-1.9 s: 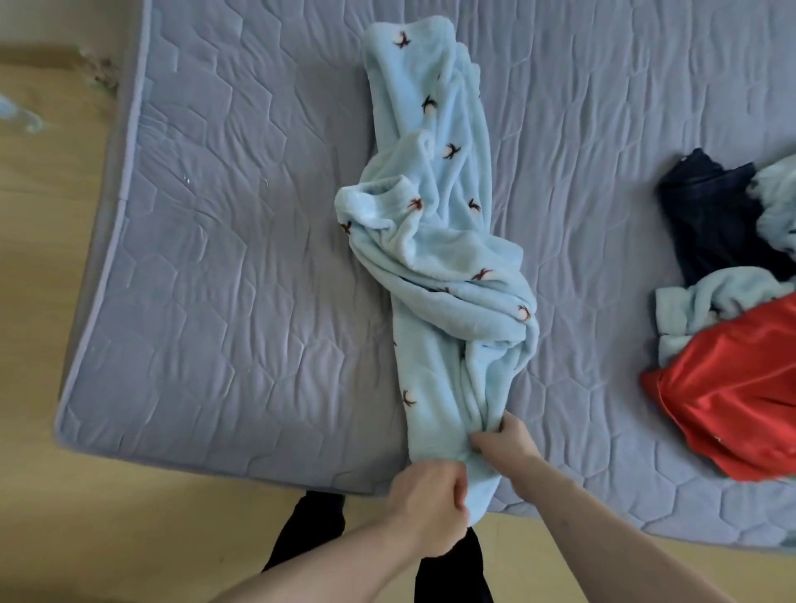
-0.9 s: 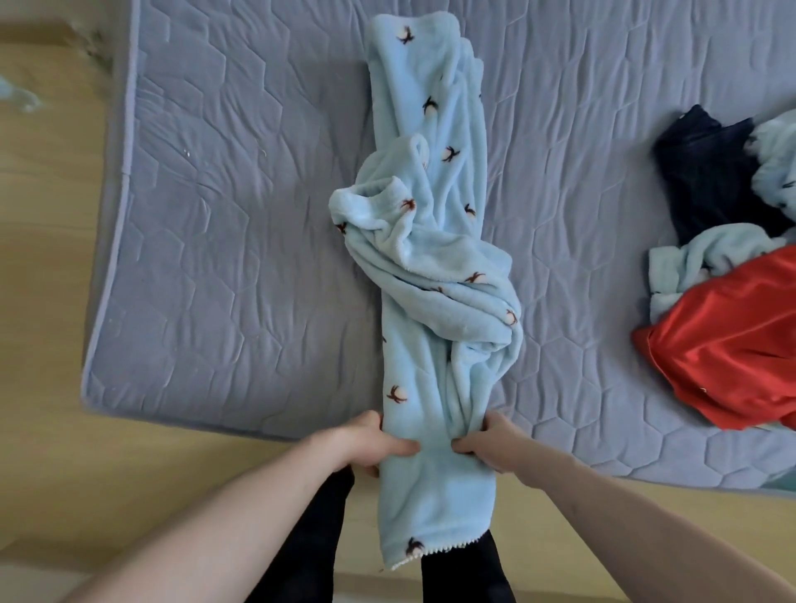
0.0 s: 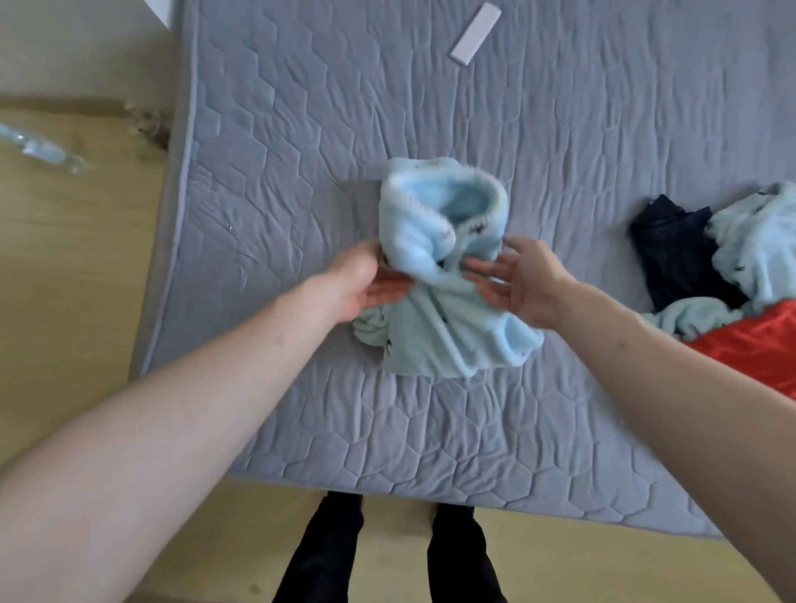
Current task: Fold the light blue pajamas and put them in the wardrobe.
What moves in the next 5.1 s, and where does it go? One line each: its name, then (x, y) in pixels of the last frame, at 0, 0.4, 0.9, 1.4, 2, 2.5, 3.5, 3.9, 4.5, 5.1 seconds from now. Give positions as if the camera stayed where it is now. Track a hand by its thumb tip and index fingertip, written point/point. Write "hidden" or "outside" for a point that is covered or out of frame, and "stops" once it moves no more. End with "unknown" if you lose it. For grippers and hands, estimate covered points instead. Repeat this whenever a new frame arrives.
light blue fleece pajamas: (445, 280) (435, 259) (429, 267) (426, 271) (434, 279) (431, 316) (433, 369) (418, 371) (421, 378) (412, 437)
left hand: (390, 251)/(405, 262) (404, 252)/(367, 259) (399, 299)/(403, 297) (393, 297)/(394, 291) (427, 228)/(405, 152) (394, 273)/(399, 279) (390, 315)/(385, 330) (339, 293)/(339, 301) (395, 365)/(372, 315) (333, 434)/(360, 421)
right hand: (497, 243)/(471, 252) (464, 260)/(496, 232) (467, 291)/(473, 286) (465, 291)/(494, 313) (459, 320)/(468, 325) (469, 350)/(461, 344) (479, 387)/(482, 387) (465, 373)/(493, 374) (453, 376)/(473, 378) (460, 429)/(458, 425)

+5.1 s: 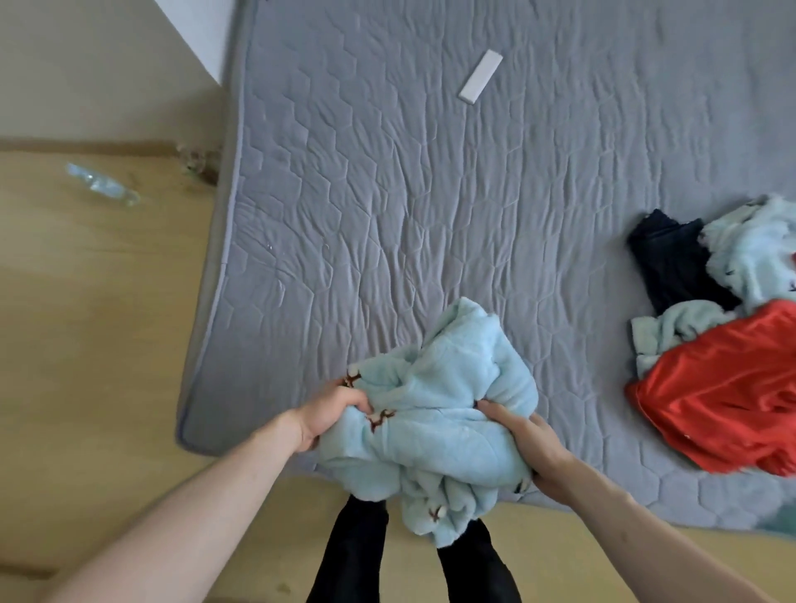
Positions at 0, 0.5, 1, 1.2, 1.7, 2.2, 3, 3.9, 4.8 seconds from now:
light blue fleece pajamas: (435, 416) outside outside hidden hidden hidden hidden hidden hidden
left hand: (368, 413)/(390, 405) outside outside unknown
right hand: (477, 406)/(475, 410) (268, 523)/(329, 428) unknown

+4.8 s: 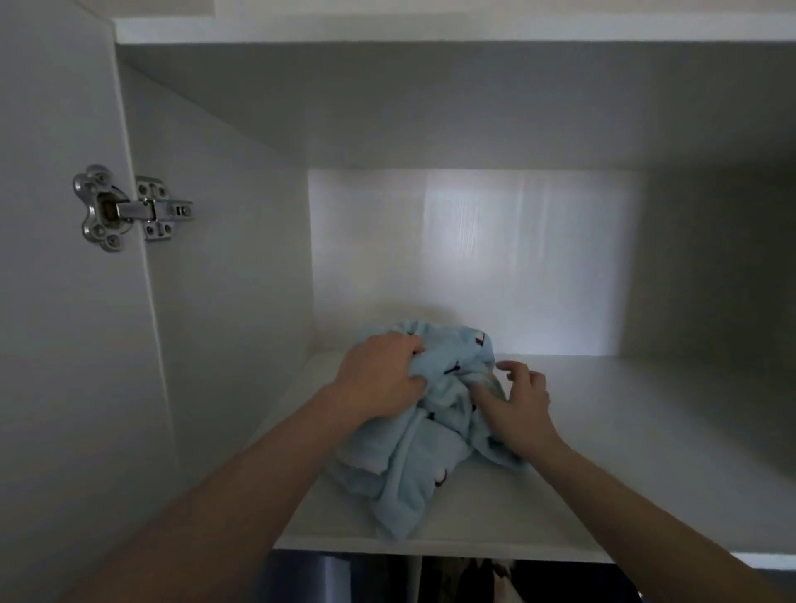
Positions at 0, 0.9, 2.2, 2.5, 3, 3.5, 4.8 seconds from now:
light blue fleece pajamas: (425, 416) (407, 423) (376, 418) (374, 404) (360, 359) (356, 344) (437, 374)
left hand: (421, 372)/(415, 364) (417, 396)/(402, 370) (378, 469)/(354, 394) (383, 442)/(365, 379) (358, 392)/(343, 349) (347, 383)/(337, 338) (743, 496)/(754, 438)
right hand: (470, 383)/(490, 371) (433, 384)/(457, 356) (373, 421)/(427, 364) (379, 403)/(418, 361) (371, 357)/(395, 339) (366, 349)/(388, 332) outside

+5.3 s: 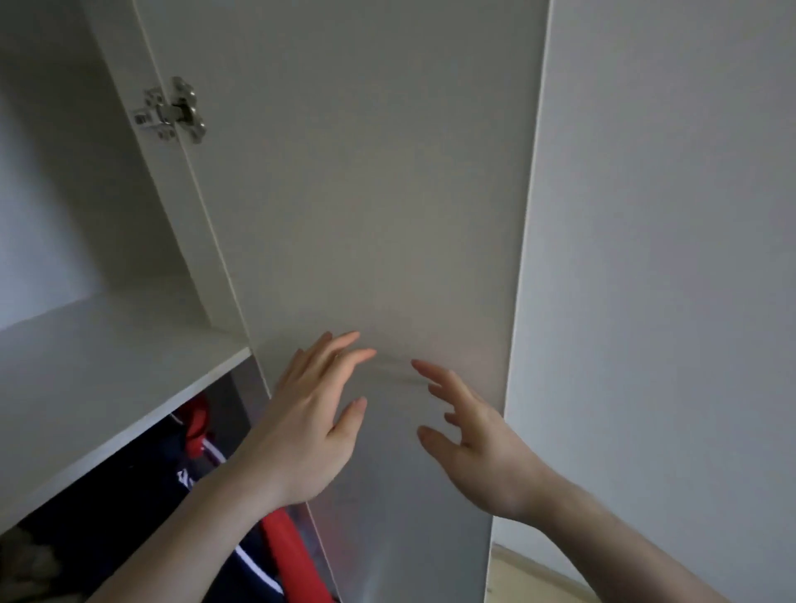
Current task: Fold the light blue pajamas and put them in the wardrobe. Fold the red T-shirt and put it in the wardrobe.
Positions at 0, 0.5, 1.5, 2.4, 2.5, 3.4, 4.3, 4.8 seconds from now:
left hand: (359, 395)/(373, 348) (572, 573)/(612, 549) unknown
right hand: (422, 424)/(416, 361) outside/(683, 575) unknown

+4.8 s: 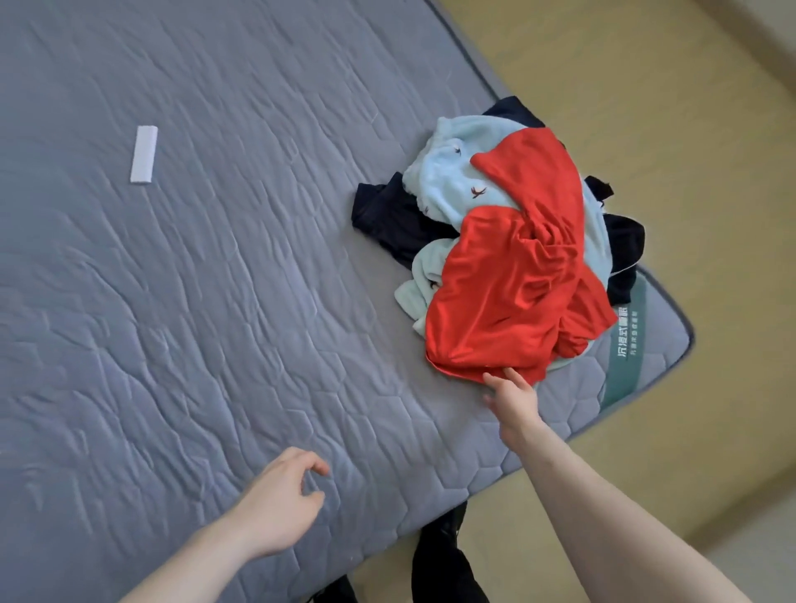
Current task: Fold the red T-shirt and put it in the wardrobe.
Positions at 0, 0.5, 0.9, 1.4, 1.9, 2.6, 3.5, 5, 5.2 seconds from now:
red T-shirt: (520, 267) (516, 281) outside outside outside outside (98, 408) (243, 385) (244, 382)
left hand: (318, 492)/(329, 478) outside/(323, 532) unknown
right hand: (480, 380)/(499, 370) outside/(502, 550) unknown

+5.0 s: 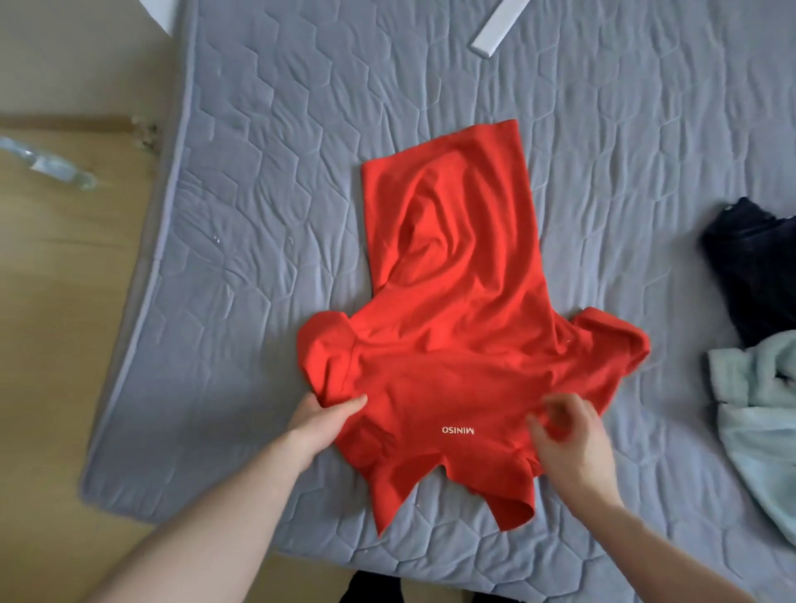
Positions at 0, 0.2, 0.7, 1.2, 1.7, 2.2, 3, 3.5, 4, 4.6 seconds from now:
red T-shirt: (458, 329) (456, 327) (457, 333) (499, 322) (509, 319) (529, 318) (501, 317) (514, 312) (518, 331) (505, 317)
left hand: (369, 399)/(350, 399) (379, 425)/(358, 426) (414, 478)/(384, 436) (532, 453)/(523, 395) (546, 422)/(550, 401) (553, 298)/(539, 313) (422, 213)/(378, 231) (449, 163)/(441, 154) (507, 229)/(507, 211) (441, 386)/(444, 364)
right hand: (528, 421)/(543, 402) (469, 517)/(456, 468) (477, 487)/(465, 464) (604, 453)/(585, 424) (611, 426)/(616, 399) (567, 373)/(587, 407) (576, 349)/(613, 324) (582, 353)/(594, 351) (606, 343)/(648, 354) (501, 403)/(493, 366)

